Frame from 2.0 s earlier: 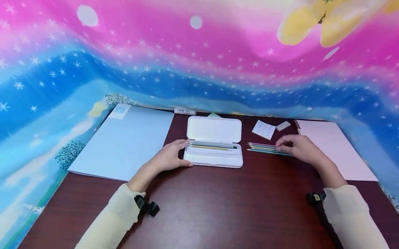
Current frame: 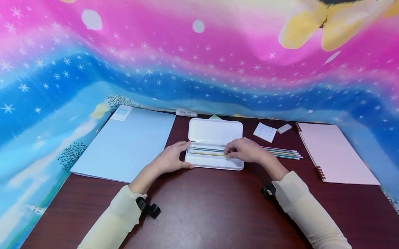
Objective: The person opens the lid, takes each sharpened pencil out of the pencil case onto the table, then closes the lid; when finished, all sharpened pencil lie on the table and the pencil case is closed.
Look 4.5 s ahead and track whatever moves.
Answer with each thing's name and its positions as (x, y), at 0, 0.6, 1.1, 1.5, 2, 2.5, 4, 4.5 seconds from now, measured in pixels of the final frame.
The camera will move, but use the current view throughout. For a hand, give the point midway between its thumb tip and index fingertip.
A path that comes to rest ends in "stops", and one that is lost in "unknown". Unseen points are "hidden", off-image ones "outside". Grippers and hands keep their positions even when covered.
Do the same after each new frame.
yellow pencil: (213, 155) (214, 153) (224, 149) (237, 149) (245, 148) (254, 145) (270, 149) (272, 151)
right hand: (222, 157) (224, 152) (237, 148) (248, 149) (258, 148) (264, 147) (280, 150) (282, 153)

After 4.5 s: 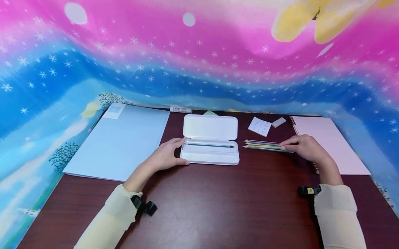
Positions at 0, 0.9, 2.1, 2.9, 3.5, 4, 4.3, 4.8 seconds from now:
yellow pencil: (266, 147) (267, 149) (273, 151) stops
right hand: (276, 147) (275, 149) (278, 146) (246, 134) (221, 148) stops

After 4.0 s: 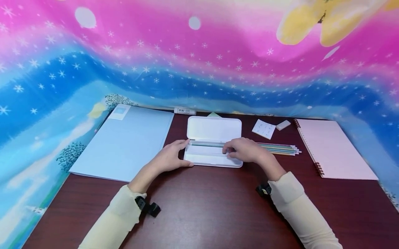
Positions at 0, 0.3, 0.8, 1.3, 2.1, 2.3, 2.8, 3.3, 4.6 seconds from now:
dark blue pencil: (211, 145) (211, 146) (214, 151) (218, 150) (228, 144) (231, 142) (236, 143) (239, 143) (262, 148)
right hand: (222, 155) (222, 155) (224, 153) (228, 149) (239, 143) (242, 142) (247, 143) (251, 143) (272, 148)

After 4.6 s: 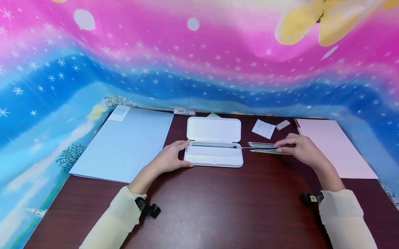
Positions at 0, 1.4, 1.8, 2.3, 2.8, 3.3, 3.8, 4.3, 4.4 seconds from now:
dark blue pencil: (261, 148) (278, 158) (280, 157) (279, 157) (297, 160) stops
right hand: (272, 148) (286, 155) (286, 155) (285, 155) (270, 146) (235, 143) (222, 149) (222, 154) (223, 155)

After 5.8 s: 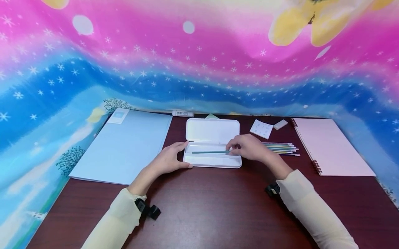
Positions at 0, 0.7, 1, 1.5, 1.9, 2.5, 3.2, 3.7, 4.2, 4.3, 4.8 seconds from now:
green pencil with black end: (213, 152) (246, 145) (257, 148) (271, 152) (274, 155) (274, 156) (273, 155) stops
right hand: (225, 152) (258, 145) (270, 148) (284, 154) (287, 155) (287, 156) (285, 156) (285, 155) (279, 148) (277, 146) (263, 136)

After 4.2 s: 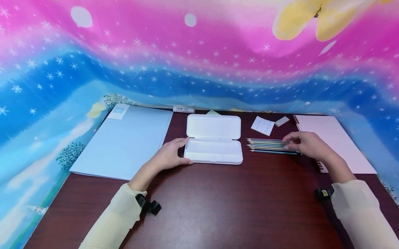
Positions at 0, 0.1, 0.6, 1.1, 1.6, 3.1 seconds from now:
right hand: (280, 145) (279, 144) (264, 133) (243, 123) (237, 119) unknown

